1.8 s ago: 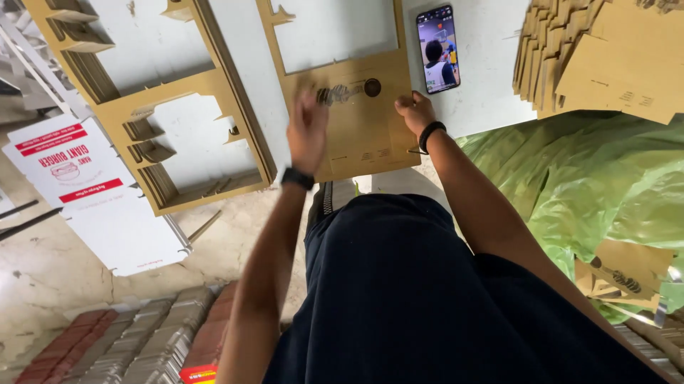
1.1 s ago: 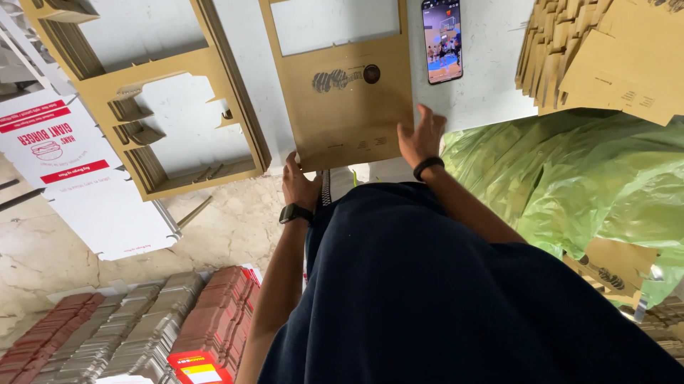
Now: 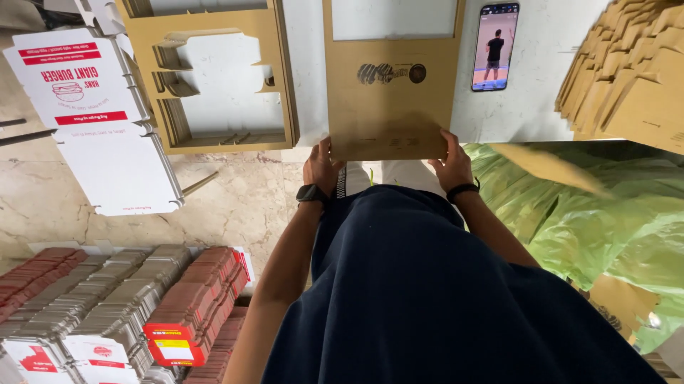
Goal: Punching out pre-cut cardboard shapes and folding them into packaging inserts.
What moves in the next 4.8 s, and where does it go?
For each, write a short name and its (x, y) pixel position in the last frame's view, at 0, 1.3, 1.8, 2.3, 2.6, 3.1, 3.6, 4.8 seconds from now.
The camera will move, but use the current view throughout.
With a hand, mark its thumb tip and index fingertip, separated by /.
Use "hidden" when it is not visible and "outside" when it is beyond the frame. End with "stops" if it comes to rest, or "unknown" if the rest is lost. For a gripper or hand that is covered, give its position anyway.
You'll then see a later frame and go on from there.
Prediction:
brown die-cut cardboard sheet frame: (392, 51) (392, 50) (386, 49) (387, 59) (391, 53) (383, 55) (379, 56) (382, 47)
left hand: (344, 163)/(329, 136) (337, 137)/(330, 138) (334, 139)/(326, 139) (342, 150)/(334, 146) (347, 154)/(337, 157) (335, 155)/(338, 152) (333, 156)/(349, 152) unknown
right hand: (427, 158)/(441, 126) (426, 145)/(429, 128) (335, 141)/(347, 151) (340, 136)/(351, 144) (346, 140)/(351, 145) (336, 148)/(351, 156) (361, 157)/(382, 164) (377, 151)/(397, 151)

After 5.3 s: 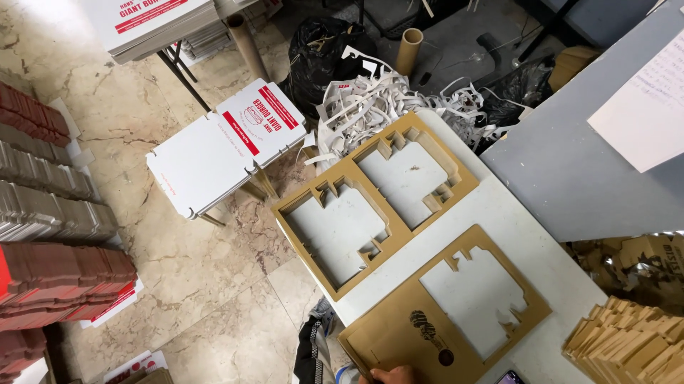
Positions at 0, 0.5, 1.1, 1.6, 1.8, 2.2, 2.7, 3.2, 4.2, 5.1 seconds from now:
brown die-cut cardboard sheet frame: (445, 318) (443, 319) (443, 313) (439, 327) (440, 329) (441, 333) (436, 330) (438, 325) (436, 325) (444, 331)
right hand: (370, 371)/(381, 383) (370, 366)/outside (380, 377)/outside outside outside outside (383, 382)/outside (383, 382)/outside outside outside

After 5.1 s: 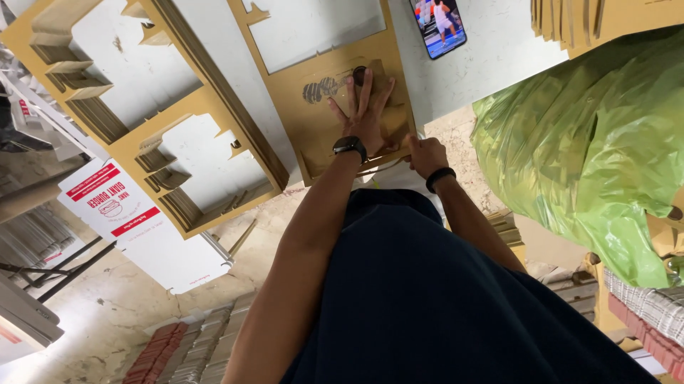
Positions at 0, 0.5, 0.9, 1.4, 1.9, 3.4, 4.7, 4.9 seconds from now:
brown die-cut cardboard sheet frame: (328, 59) (330, 62) (327, 57) (341, 56) (340, 59) (337, 63) (345, 66) (348, 66)
brown printed cardboard cutout: (345, 115) (346, 118) (346, 111) (363, 115) (360, 116) (354, 116) (359, 119) (363, 119)
left hand: (369, 137)/(392, 81) (391, 135)/(392, 82) (316, 119)/(285, 101) (308, 106)/(300, 104) (306, 113)/(302, 111) (308, 113)/(296, 118) (299, 106)/(293, 108) (303, 106)/(297, 108)
right hand: (409, 138)/(406, 161) (404, 121)/(411, 158) (415, 131)/(426, 132) (412, 119)/(429, 112) (312, 106)/(327, 124) stops

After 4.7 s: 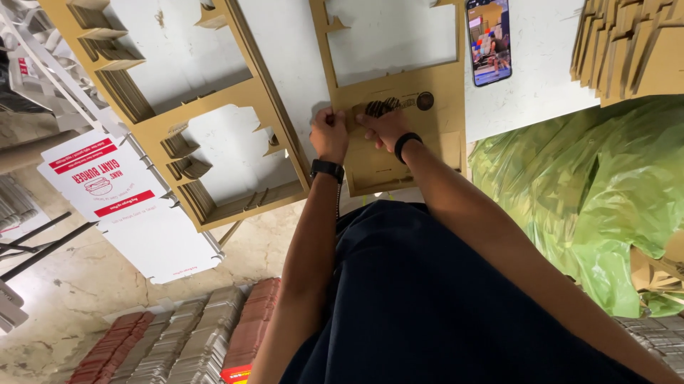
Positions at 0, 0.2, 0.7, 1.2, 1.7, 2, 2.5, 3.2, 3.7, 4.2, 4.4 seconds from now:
brown die-cut cardboard sheet frame: (398, 81) (400, 81) (399, 81) (403, 78) (401, 79) (396, 75) (407, 68) (384, 75) (384, 74) (385, 69) (385, 69)
left hand: (341, 112)/(332, 112) (343, 112)/(336, 113) (348, 115)/(340, 117) (354, 117)/(347, 118) (353, 120)/(343, 114) (346, 139)/(332, 106) (369, 135)/(355, 126) (343, 146)/(337, 142) (355, 151)/(340, 146) (350, 134)/(341, 141) (364, 140)/(345, 139)
right hand: (360, 118)/(370, 137) (361, 116)/(372, 137) (354, 117)/(367, 139) (356, 117)/(368, 136) (361, 122)/(373, 136) (354, 129)/(370, 146) (370, 124)/(389, 144) (362, 166)/(374, 165) (359, 161)/(368, 169) (363, 159)/(368, 164) (369, 158)/(370, 164)

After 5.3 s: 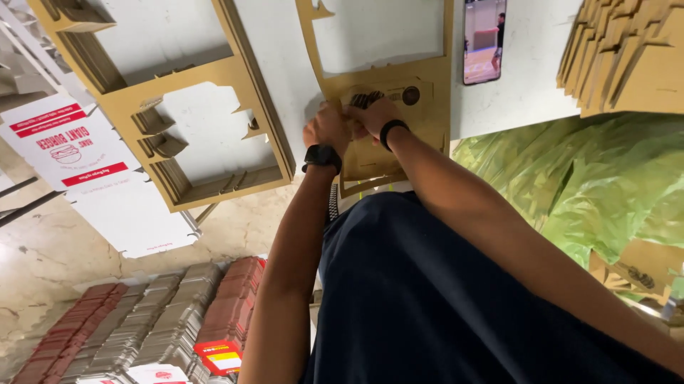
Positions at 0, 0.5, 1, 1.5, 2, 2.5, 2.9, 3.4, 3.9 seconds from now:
brown die-cut cardboard sheet frame: (385, 70) (385, 69) (375, 75) (377, 77) (377, 82) (375, 80) (375, 81) stops
left hand: (348, 129)/(330, 119) (347, 126)/(331, 115) (324, 122)/(320, 121) (339, 132)/(304, 109) (426, 100)/(363, 83) (421, 97)/(354, 83) (422, 97)/(354, 83) (413, 103)/(350, 86) (443, 123)/(371, 85)
right hand: (346, 109)/(359, 131) (352, 115)/(359, 127) (436, 109)/(448, 92) (430, 92)/(435, 88) (432, 98)/(432, 92) (431, 93)/(435, 94) (422, 92)/(432, 91) (421, 98)/(439, 108) (439, 123)/(440, 118)

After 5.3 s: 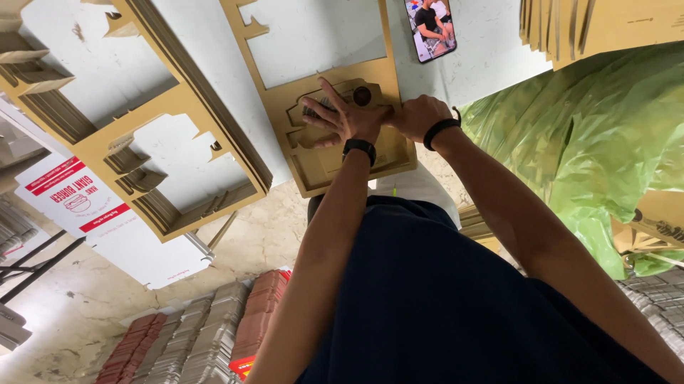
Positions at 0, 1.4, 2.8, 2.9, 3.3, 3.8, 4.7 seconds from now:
left hand: (388, 98)/(315, 82) (372, 99)/(314, 81) (368, 93)/(316, 81) (368, 94)/(316, 81) (370, 99)/(315, 82) (338, 118)/(302, 93) (273, 112)/(258, 84)
right hand: (383, 114)/(408, 131) (385, 112)/(389, 129) (373, 90)/(384, 101) (378, 89)/(382, 103) (378, 92)/(379, 106) (374, 83)/(373, 91) (397, 65)/(387, 74)

